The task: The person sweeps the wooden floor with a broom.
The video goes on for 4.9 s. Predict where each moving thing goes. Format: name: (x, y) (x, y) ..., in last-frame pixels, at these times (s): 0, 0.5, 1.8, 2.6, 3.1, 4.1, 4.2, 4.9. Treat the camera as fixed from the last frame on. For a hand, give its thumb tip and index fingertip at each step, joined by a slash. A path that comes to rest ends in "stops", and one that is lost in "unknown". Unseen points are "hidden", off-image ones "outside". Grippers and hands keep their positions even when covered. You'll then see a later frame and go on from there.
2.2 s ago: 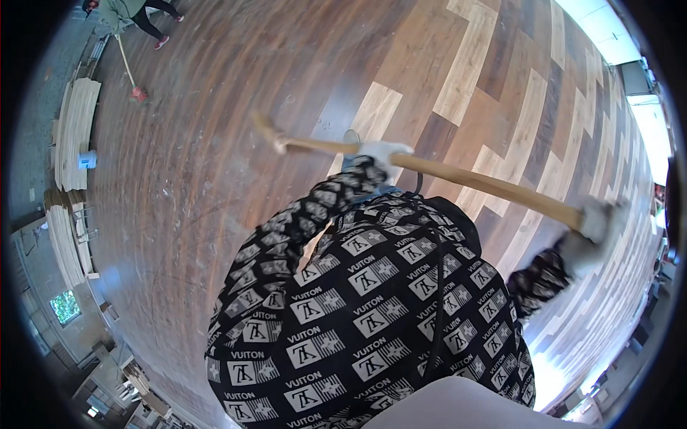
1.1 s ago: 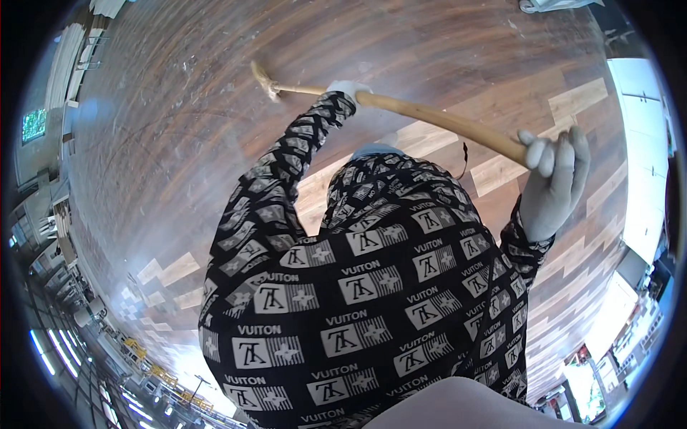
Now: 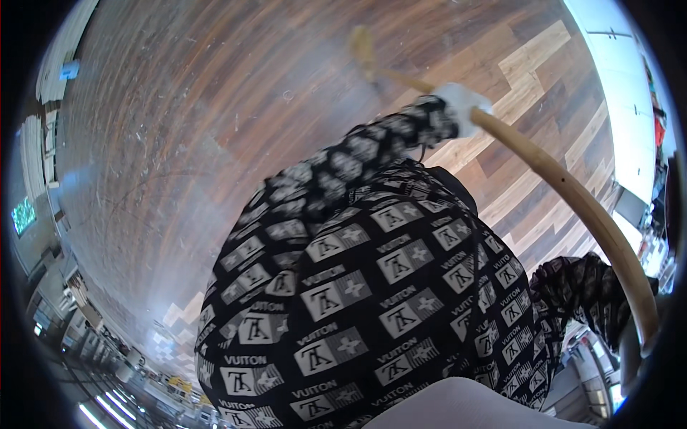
straw broom with bamboo handle: (481, 118) (309, 97) (375, 44) (438, 58) (272, 99) (247, 165) (208, 123) (161, 138)
left hand: (474, 121)/(480, 120) (323, 103)/(326, 94) (406, 50)/(412, 43) (451, 60)/(462, 48) (301, 89)/(301, 69) (276, 142)/(266, 140) (236, 106)/(222, 100) (193, 117)/(178, 114)

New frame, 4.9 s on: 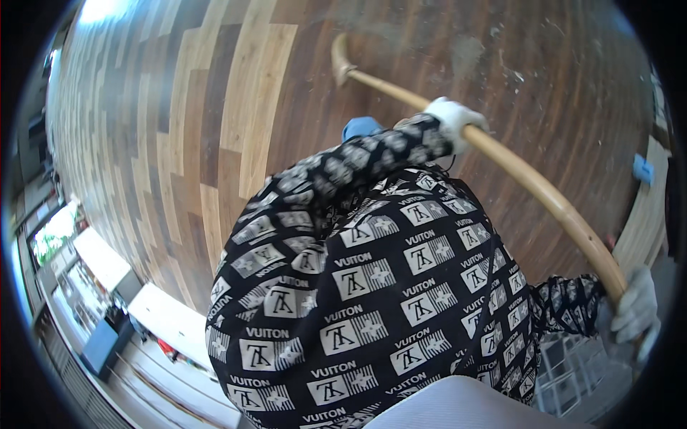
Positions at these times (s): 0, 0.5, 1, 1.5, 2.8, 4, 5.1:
straw broom with bamboo handle: (473, 135) (433, 113) (464, 59) (315, 72) outside outside outside
left hand: (461, 138)/(482, 132) (418, 119)/(431, 112) (459, 65)/(470, 63) (322, 84)/(331, 74) outside outside outside
right hand: (628, 356)/(631, 354) (609, 178)/(592, 178) (546, 193)/(535, 197) (409, 35)/(400, 50) unknown

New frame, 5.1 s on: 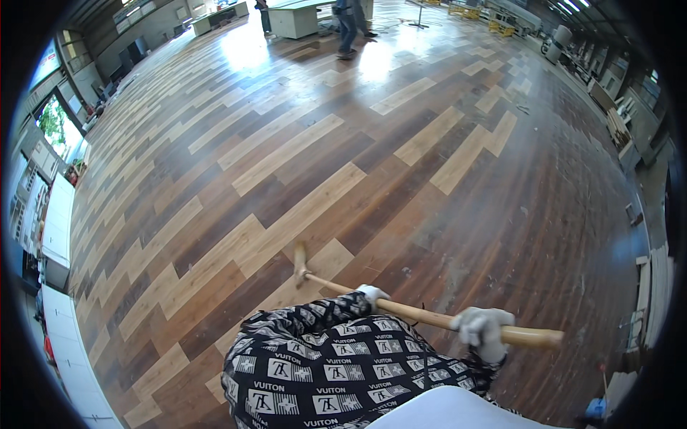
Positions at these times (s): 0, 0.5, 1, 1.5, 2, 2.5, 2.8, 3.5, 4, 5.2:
straw broom with bamboo handle: (384, 305) (437, 297) (489, 253) (436, 239) (494, 214) (446, 195) (436, 197) (491, 175) (405, 162) (416, 152)
left hand: (383, 314)/(389, 305) (432, 308)/(443, 306) (474, 273)/(484, 272) (416, 259)/(423, 257) (484, 235)/(488, 237) (428, 227)/(436, 224) (419, 225)/(425, 228) (484, 209)/(492, 211) (387, 193)/(394, 194) (407, 184)/(414, 185)
right hand: (488, 318)/(471, 331) (551, 330)/(534, 343) (560, 295)/(563, 304) (526, 223)/(517, 231) (513, 228)/(516, 219) (535, 176)/(529, 187) (516, 171)/(507, 179) (521, 159)/(520, 163) (479, 135)/(470, 138) (478, 132)/(471, 135)

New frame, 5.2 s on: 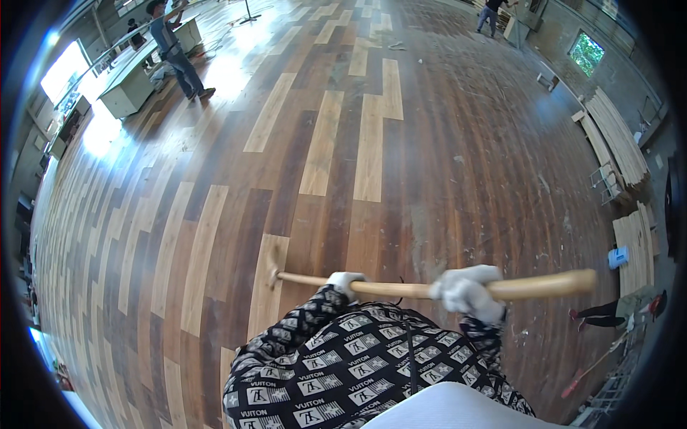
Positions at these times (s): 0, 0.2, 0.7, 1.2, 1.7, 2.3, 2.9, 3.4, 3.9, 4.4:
straw broom with bamboo handle: (360, 286) (336, 297) (415, 225) (362, 197) (387, 166) (316, 119) (349, 115) (370, 101) (366, 114) (371, 90)
left hand: (358, 289)/(366, 283) (337, 304)/(340, 294) (422, 237)/(431, 232) (369, 226)/(380, 222) (400, 193)/(409, 186) (327, 149)/(339, 144) (362, 147)/(373, 142) (384, 139)/(393, 132) (371, 161)/(383, 160) (388, 128)/(398, 122)
right hand: (463, 285)/(455, 300) (410, 277)/(399, 286) (469, 233)/(466, 242) (457, 162)/(468, 166) (458, 97)/(453, 111) (391, 41)/(394, 55) (394, 48)/(398, 54) (430, 6)/(426, 16) (424, 39)/(419, 37) (389, 37)/(388, 34)

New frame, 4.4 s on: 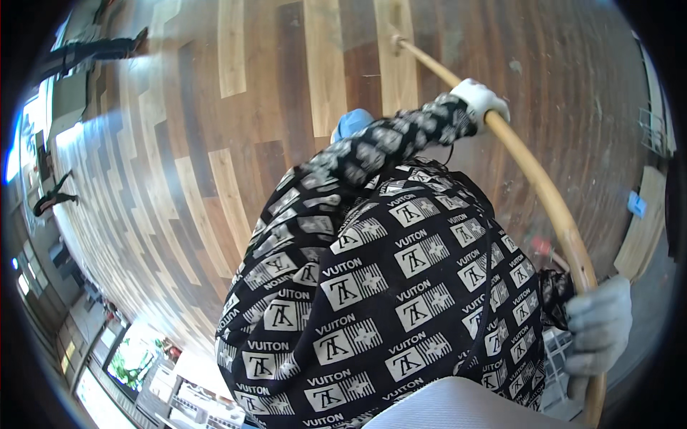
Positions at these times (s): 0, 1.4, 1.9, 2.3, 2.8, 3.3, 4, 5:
straw broom with bamboo handle: (495, 121) (471, 122) (408, 78) (544, 38) outside outside outside hidden
left hand: (486, 123)/(503, 119) (449, 119)/(470, 113) (388, 80)/(400, 77) (516, 54)/(528, 58) outside outside outside outside
right hand: (561, 369)/(567, 366) (583, 333)/(579, 329) (568, 170)/(551, 143) (653, 179)/(642, 179) outside unknown

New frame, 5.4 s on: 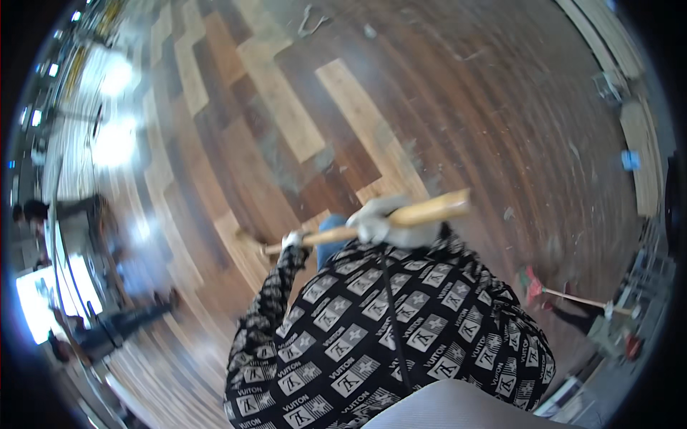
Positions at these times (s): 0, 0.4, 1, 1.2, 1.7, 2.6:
straw broom with bamboo handle: (311, 240) (383, 156) (261, 168) (228, 190) (322, 101) (266, 157)
left hand: (311, 244)/(313, 236) (398, 164)/(405, 152) (292, 182)/(298, 169) (249, 199)/(252, 196) (346, 118)/(357, 111) (290, 176)/(298, 170)
right hand: (370, 225)/(359, 230) (531, 160)/(547, 181) (321, 139)/(342, 140) (240, 153)/(242, 161) (345, 84)/(364, 109) (315, 90)/(327, 113)

